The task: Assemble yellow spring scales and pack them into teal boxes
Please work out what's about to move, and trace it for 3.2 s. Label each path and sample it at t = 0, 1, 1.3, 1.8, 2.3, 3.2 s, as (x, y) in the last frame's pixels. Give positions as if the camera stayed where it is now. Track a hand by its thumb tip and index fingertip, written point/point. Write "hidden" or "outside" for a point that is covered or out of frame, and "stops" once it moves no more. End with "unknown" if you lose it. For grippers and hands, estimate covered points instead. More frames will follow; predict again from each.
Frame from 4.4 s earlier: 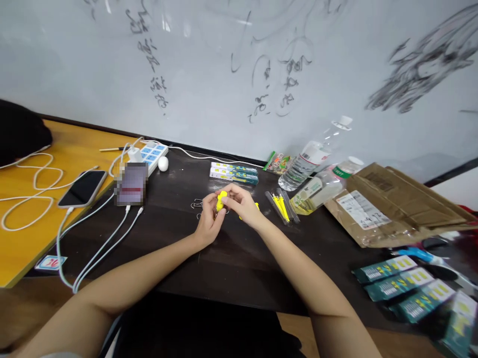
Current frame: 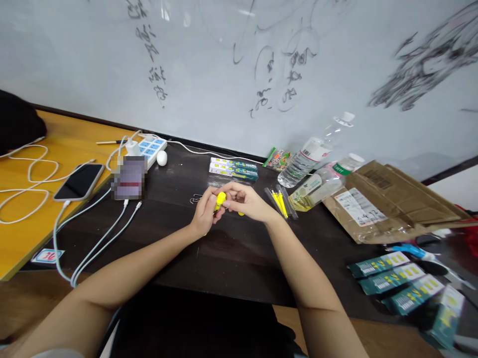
right hand: (223, 204)/(219, 196) (224, 206)/(219, 198) (224, 206)/(218, 198) (225, 203)/(221, 199) (223, 203)/(226, 199) (225, 205)/(227, 202)

